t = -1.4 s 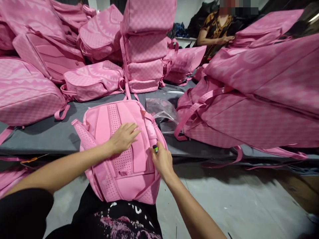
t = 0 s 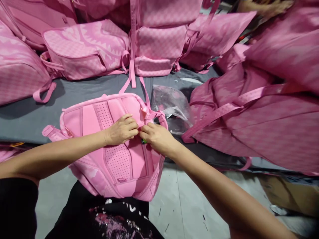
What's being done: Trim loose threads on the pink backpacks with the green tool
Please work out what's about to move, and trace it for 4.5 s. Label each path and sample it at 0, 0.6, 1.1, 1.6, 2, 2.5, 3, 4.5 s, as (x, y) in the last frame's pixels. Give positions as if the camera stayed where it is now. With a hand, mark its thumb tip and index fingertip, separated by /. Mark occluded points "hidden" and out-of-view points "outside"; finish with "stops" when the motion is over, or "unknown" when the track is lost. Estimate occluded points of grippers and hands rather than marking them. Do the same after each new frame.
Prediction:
pink backpack: (115, 146) (110, 148) (106, 153) (107, 150) (103, 140) (110, 134) (109, 133) (123, 183)
green pen-shaped trimming tool: (144, 140) (141, 129) (139, 137) (126, 115) (171, 116) (165, 145) (161, 142) (154, 176)
left hand: (137, 134)/(134, 135) (135, 132)/(133, 134) (116, 110)/(114, 101) (112, 108)/(109, 97) (130, 130)/(133, 120) (140, 135)/(136, 137) (138, 131)/(136, 135) (133, 141)/(158, 115)
right hand: (143, 136)/(141, 137) (140, 131)/(139, 130) (140, 133)/(139, 133) (126, 110)/(127, 110) (166, 104)/(154, 106) (150, 138)/(151, 140) (146, 136)/(148, 137) (144, 158)/(142, 150)

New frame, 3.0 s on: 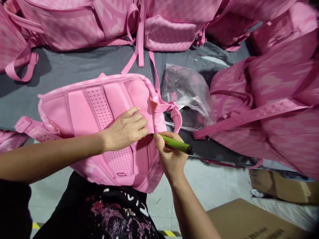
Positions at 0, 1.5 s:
pink backpack: (104, 131) (122, 195)
green pen-shaped trimming tool: (173, 143) (165, 199)
left hand: (144, 127)/(140, 132) (137, 143)/(180, 112)
right hand: (154, 134)/(155, 135) (152, 173)/(151, 166)

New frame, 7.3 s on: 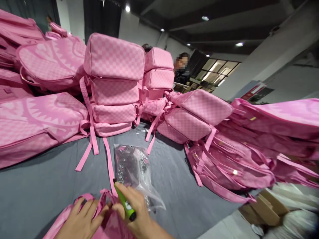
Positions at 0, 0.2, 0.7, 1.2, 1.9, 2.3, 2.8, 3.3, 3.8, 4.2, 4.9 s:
pink backpack: (95, 222) outside outside outside outside outside outside outside outside outside outside
green pen-shaped trimming tool: (124, 200) outside outside outside outside outside outside outside outside outside outside
left hand: (93, 220)/(102, 208) outside/(104, 213) outside/(106, 225) outside/(106, 220) outside/(108, 215) outside/(109, 211) outside/(121, 215) outside/(118, 213) outside/(117, 213) outside/(113, 216) outside/(103, 215)
right hand: (112, 210)/(114, 186) outside outside outside outside outside outside outside outside outside outside

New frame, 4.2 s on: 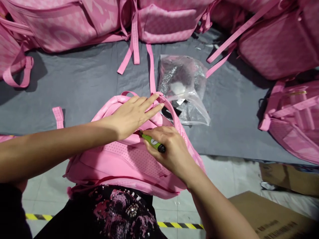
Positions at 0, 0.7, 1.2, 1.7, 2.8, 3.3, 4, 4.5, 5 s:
pink backpack: (134, 151) (132, 156) (124, 161) (132, 169) (142, 165) (136, 161) (129, 160) (123, 163) (119, 177)
green pen-shaped trimming tool: (152, 141) (143, 144) (138, 139) (140, 150) (125, 153) (108, 150) (111, 149) (222, 140) (199, 119)
black card tag: (172, 113) (172, 113) (172, 113) (172, 113) (172, 113) (172, 113) (172, 113) (172, 113) (185, 117)
left hand: (135, 122)/(160, 105) (129, 121)/(150, 102) (126, 123)/(148, 103) (118, 128)/(142, 106) (94, 133)/(117, 103) (90, 131)/(117, 103) (91, 130)/(117, 104) (91, 124)/(114, 104) unknown
right hand: (144, 140)/(140, 136) (136, 141)/(134, 134) (132, 140)/(130, 139) (134, 151)/(129, 152) (116, 154)/(112, 148) (102, 150)/(99, 144) (102, 148)/(100, 142) (205, 133)/(196, 128) (191, 118)/(189, 122)

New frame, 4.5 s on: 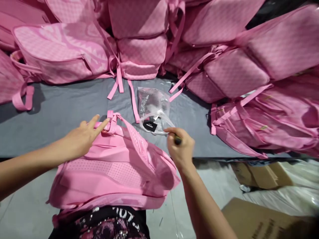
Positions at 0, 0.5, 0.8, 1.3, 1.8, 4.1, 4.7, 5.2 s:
pink backpack: (115, 169) (110, 179) (104, 190) (74, 215) (93, 182) hidden outside outside
green pen-shaped trimming tool: (175, 138) (167, 129) (151, 169) (133, 154) (102, 153) hidden outside (302, 71)
black card tag: (150, 125) (159, 129) (136, 150) (118, 140) hidden hidden hidden hidden
right hand: (167, 135)/(162, 133) (162, 129)/(161, 132) (148, 154)/(139, 150) (116, 149)/(116, 153) (102, 152)/(103, 153) unknown

